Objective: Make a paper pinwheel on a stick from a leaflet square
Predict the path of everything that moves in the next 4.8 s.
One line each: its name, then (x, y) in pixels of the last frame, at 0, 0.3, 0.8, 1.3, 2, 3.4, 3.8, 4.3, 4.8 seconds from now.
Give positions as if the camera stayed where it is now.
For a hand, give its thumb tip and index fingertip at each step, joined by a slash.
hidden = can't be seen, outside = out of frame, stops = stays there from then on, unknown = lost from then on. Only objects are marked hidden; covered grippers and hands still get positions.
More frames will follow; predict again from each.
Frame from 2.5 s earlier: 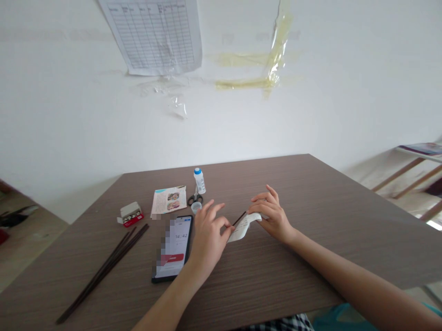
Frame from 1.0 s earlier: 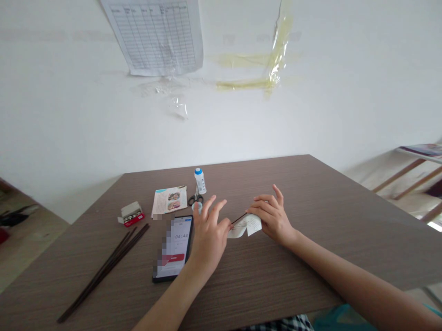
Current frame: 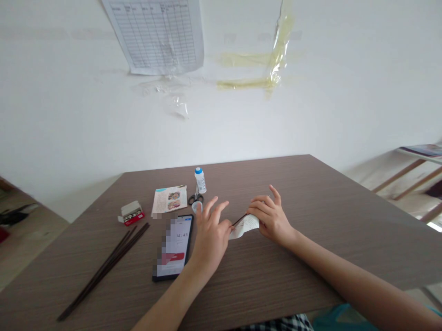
dark brown stick: (234, 223) (235, 224) (236, 227) (233, 239) stops
left hand: (225, 222)/(230, 231) (226, 222)/(231, 232) (227, 227)/(232, 233) (223, 243)/(230, 244) (217, 246)/(232, 241) stops
right hand: (256, 215)/(243, 214) (257, 216)/(243, 215) (252, 216)/(243, 217) (248, 224)/(248, 226) (245, 224)/(244, 222) stops

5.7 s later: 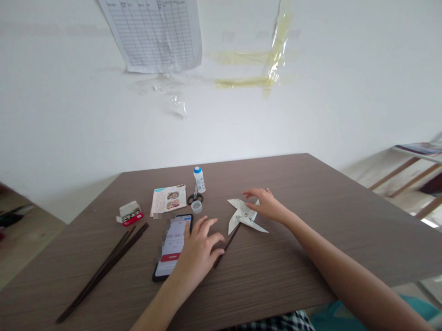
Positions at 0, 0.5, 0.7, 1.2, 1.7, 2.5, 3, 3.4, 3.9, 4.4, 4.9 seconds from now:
white paper pinwheel: (243, 214) (241, 213) (242, 211) (244, 206) (241, 206) (259, 187) (279, 179) (282, 179) (288, 178) (299, 176) (300, 176)
dark brown stick: (229, 243) (241, 247) (242, 247) (255, 235) (258, 220) (273, 195) (289, 190) (292, 190) (298, 189) (310, 188) (312, 188)
left hand: (215, 249)/(223, 245) (230, 256)/(231, 236) (230, 251)/(231, 235) (210, 237)/(217, 229) (211, 236)/(217, 231) (212, 237)/(218, 232) (215, 240)/(220, 233) (227, 253)/(235, 235) (231, 257)/(238, 237) stops
right hand: (247, 205)/(239, 197) (250, 224)/(245, 214) (247, 230)/(250, 225) (254, 233)/(253, 230) (265, 221)/(263, 228) (280, 198)/(275, 203) (295, 191)/(290, 197) (298, 192)/(292, 195) (304, 191)/(295, 191) (315, 190)/(307, 189) (317, 188)/(309, 190)

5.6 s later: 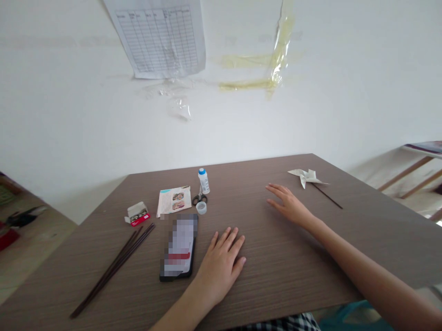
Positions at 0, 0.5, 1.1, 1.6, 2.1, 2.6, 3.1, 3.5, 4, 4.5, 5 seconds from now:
leaflet square with blue corner: (175, 200) (175, 200) (175, 200) (175, 200) (176, 197) (176, 197) (175, 195) (175, 195) (176, 192) (182, 190) (218, 199)
left hand: (239, 258)/(245, 238) (239, 257)/(246, 238) (233, 250)/(239, 234) (186, 206)/(187, 205) (187, 206)/(187, 205) (183, 203)/(187, 204) (182, 198)/(184, 203) (181, 202)/(183, 206) (177, 196)/(179, 197) (182, 195)/(187, 198) (219, 204)/(225, 209)
right hand: (268, 199)/(261, 189) (253, 219)/(248, 205) stops

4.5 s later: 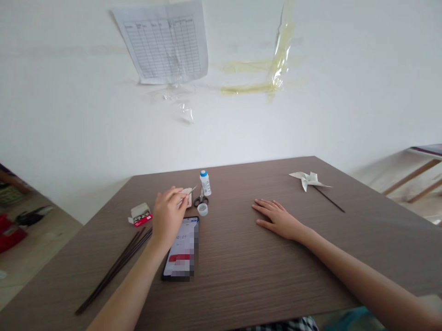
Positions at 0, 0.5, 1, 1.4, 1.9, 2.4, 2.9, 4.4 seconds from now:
leaflet square with blue corner: (184, 192) (218, 202) (231, 216) (232, 219) (240, 226) (240, 231) (241, 232) (239, 226)
left hand: (183, 197)/(188, 200) (220, 206)/(225, 211) (237, 235)/(240, 240) (232, 227)/(234, 223) (238, 238)/(240, 224) (236, 245)/(240, 227) (234, 246)/(237, 228) (233, 244)/(236, 233)
right hand: (254, 221)/(248, 208) (254, 222)/(249, 207) (256, 220)/(251, 208) (256, 220)/(251, 207) (252, 226)/(240, 213) (247, 240)/(235, 225) (256, 226)/(243, 221) (252, 237)/(246, 235)

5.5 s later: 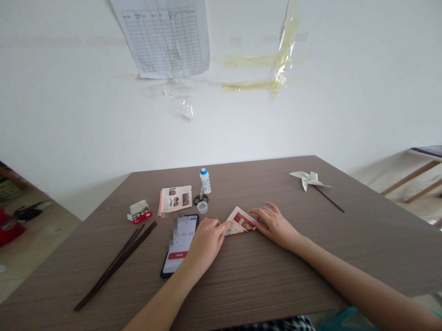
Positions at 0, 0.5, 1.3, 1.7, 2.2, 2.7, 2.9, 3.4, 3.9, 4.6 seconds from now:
left hand: (219, 230)/(231, 224) (222, 230)/(230, 229) (219, 228)/(226, 226) (219, 228)/(227, 227) (220, 228)/(226, 228) (220, 228)/(226, 227) (220, 228)/(226, 227) (224, 228)/(226, 226) (232, 237)/(239, 222) (232, 237)/(240, 224)

